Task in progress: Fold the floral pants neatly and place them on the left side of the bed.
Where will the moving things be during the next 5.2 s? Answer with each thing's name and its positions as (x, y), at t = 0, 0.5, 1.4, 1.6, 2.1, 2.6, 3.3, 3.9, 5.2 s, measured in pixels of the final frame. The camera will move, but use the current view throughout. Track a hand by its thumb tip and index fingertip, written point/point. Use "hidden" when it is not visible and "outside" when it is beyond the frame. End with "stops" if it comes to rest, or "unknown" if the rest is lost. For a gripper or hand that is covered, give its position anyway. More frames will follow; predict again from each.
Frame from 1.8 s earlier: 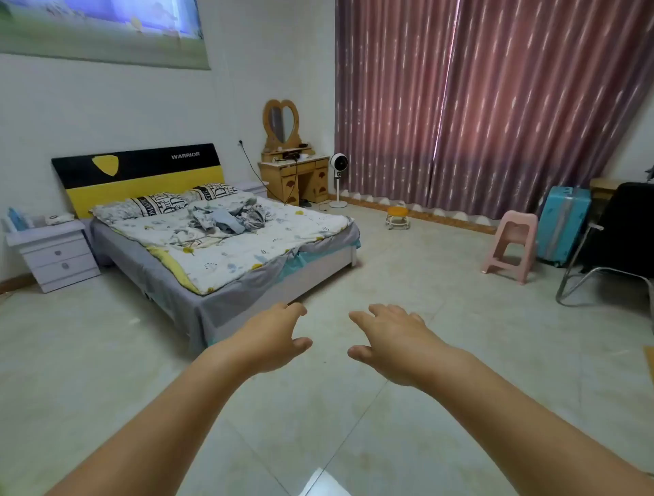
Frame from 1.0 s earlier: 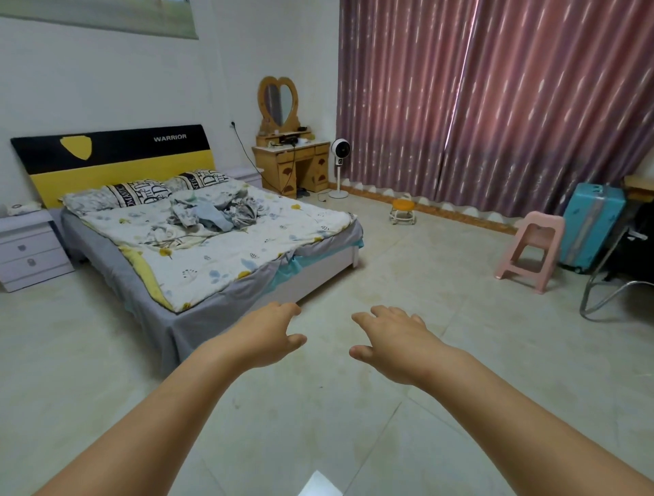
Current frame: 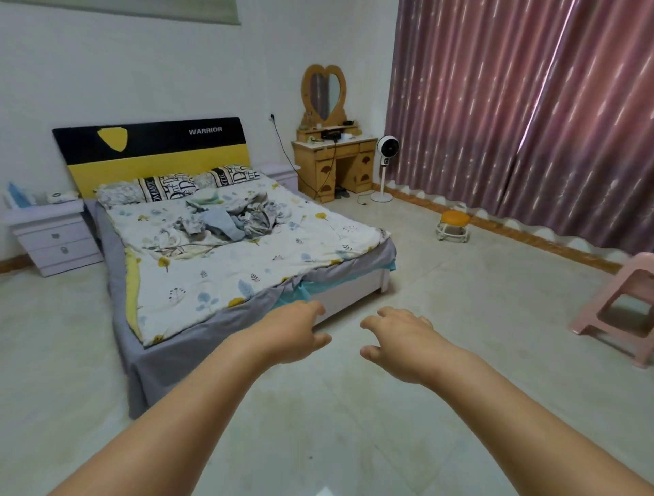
grey floral pants: (253, 215) (253, 215) (253, 215) (253, 215) (253, 215) (253, 215) (253, 215) (248, 210) (253, 200)
left hand: (332, 331)/(327, 303) (328, 254)/(324, 243) (324, 209)/(316, 203) (309, 204)/(300, 199) (281, 193)/(273, 190) (283, 184)/(275, 184) (253, 189)/(248, 191) (252, 197)/(249, 198) (237, 157)/(230, 158)
right hand: (358, 342)/(361, 321) (344, 252)/(344, 244) (345, 198)/(340, 193) (329, 199)/(325, 195) (302, 191)/(299, 189) (297, 179)/(293, 178) (271, 183)/(268, 184) (271, 200)/(268, 200) (272, 176)/(276, 178)

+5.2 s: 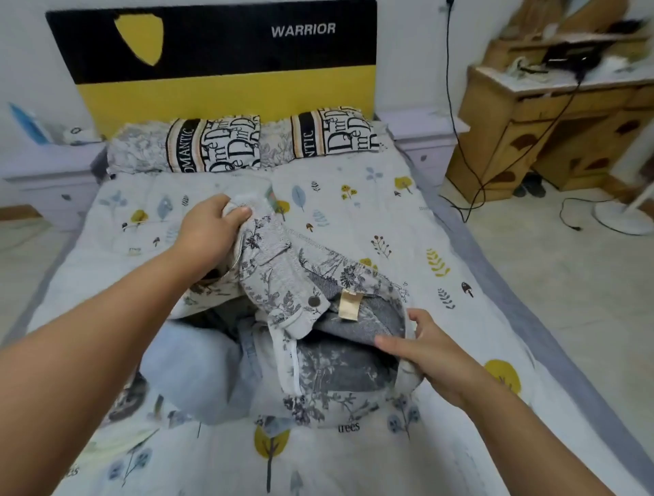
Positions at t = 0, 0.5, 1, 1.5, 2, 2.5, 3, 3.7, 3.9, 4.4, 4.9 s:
grey floral pants: (301, 312) (291, 335) (358, 412) outside outside outside (478, 493) outside outside (472, 492) outside
left hand: (248, 202)/(229, 193) (198, 152)/(211, 186) (224, 267)/(234, 291) (647, 414)/(630, 389) (607, 363)/(625, 385) (569, 338)/(550, 350) (528, 415)/(535, 407) (546, 420)/(540, 412) (520, 394)/(521, 378) (499, 369)/(483, 351) (469, 427)/(453, 416)
right hand: (366, 340)/(385, 315) (439, 401)/(426, 379) unknown

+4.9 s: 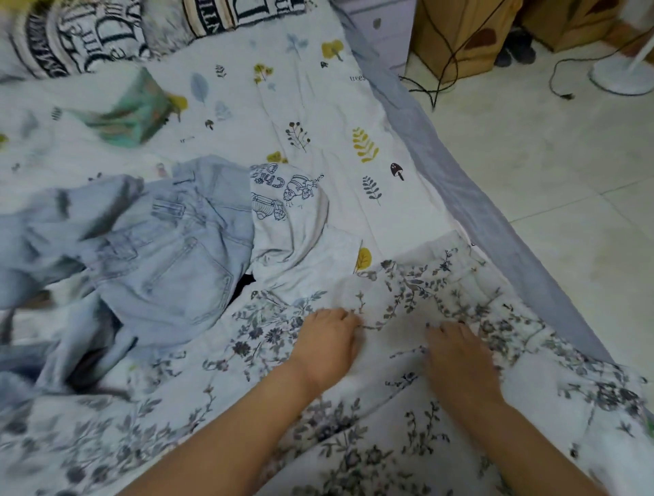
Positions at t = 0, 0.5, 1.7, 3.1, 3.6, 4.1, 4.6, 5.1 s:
grey floral pants: (368, 404) (267, 410) outside (142, 429) (209, 430) (223, 448) outside outside
left hand: (358, 336)/(358, 324) (113, 445)/(118, 434) outside outside (88, 460)/(95, 434) outside outside outside
right hand: (439, 376)/(432, 352) (254, 438)/(240, 416) (85, 379)/(43, 421) (192, 308)/(205, 284) (149, 440)/(162, 412) outside outside outside

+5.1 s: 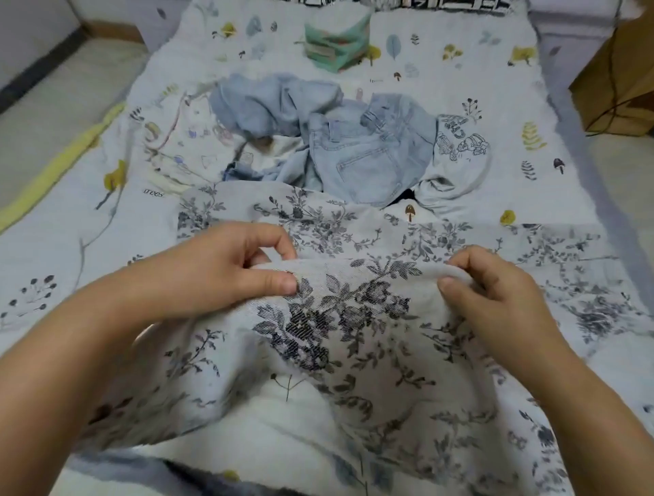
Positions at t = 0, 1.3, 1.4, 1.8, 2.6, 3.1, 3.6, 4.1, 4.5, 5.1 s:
grey floral pants: (409, 327) (355, 322) (356, 322) (340, 333) (339, 300) (336, 301) (336, 300) (375, 317) (414, 328) (435, 300)
left hand: (307, 283)/(290, 279) (197, 370)/(183, 384) (189, 373)/(186, 371) (94, 368)/(84, 371) (186, 238)/(181, 242) (203, 251)/(194, 231) (303, 280)/(306, 285) (459, 347)/(453, 356) (520, 393)/(512, 394) (525, 382)/(530, 371)
right hand: (438, 277)/(443, 289) (273, 393)/(292, 374) (272, 437)/(286, 411) (186, 419)/(200, 415) (311, 266)/(325, 248) (313, 273)/(327, 251) (374, 304)/(377, 304) (540, 381)/(529, 365) (595, 459)/(572, 385) (598, 351)/(588, 342)

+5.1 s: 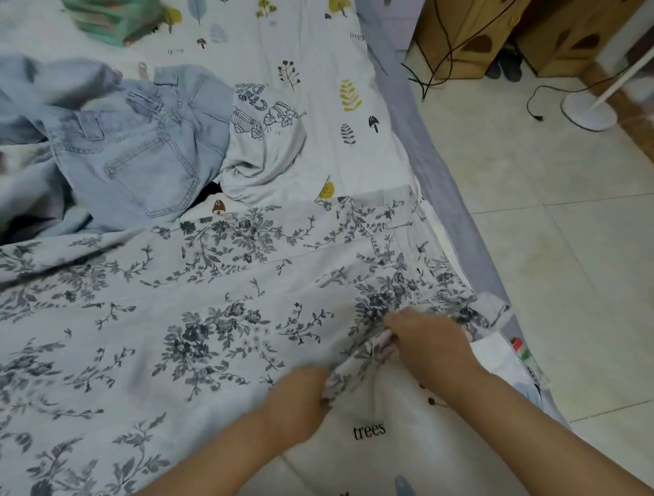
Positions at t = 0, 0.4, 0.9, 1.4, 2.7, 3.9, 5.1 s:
grey floral pants: (215, 327) (213, 293) (232, 280) (252, 275) (224, 298) (47, 325) outside
left hand: (327, 390)/(339, 370) (271, 239)/(264, 242) (227, 217)/(230, 220) (251, 215)/(238, 222) (235, 296)/(239, 309) outside outside
right hand: (393, 331)/(385, 323) (395, 226)/(398, 224) (395, 219)/(408, 227) (405, 220)/(426, 234) (342, 309)/(325, 292) (87, 264)/(86, 268) (38, 288)/(37, 296)

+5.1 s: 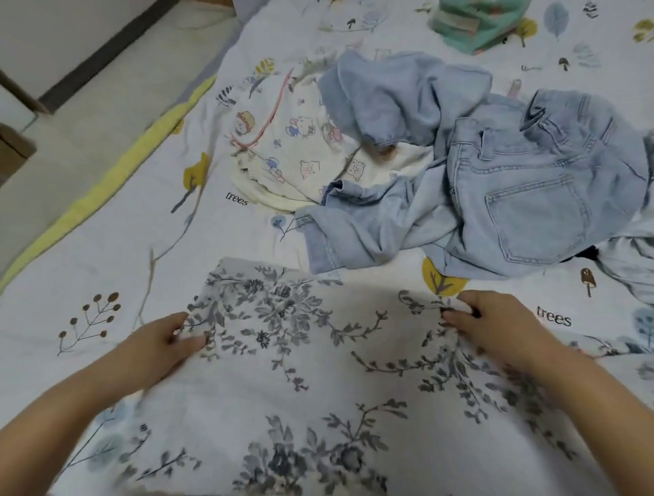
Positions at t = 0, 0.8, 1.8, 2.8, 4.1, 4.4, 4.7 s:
grey floral pants: (409, 394) (412, 385) (437, 405) (503, 440) (453, 426) (566, 469) (618, 465)
left hand: (216, 338)/(200, 329) (250, 275)/(232, 297) (207, 403)/(200, 401) (270, 376)/(249, 335) (225, 375)/(215, 354) (419, 400)/(410, 381) outside
right hand: (441, 310)/(458, 326) (431, 295)/(447, 294) (401, 479)/(396, 452) (540, 405)/(569, 364) (416, 414)/(421, 379) (481, 391)/(468, 383) (519, 375)/(488, 397)

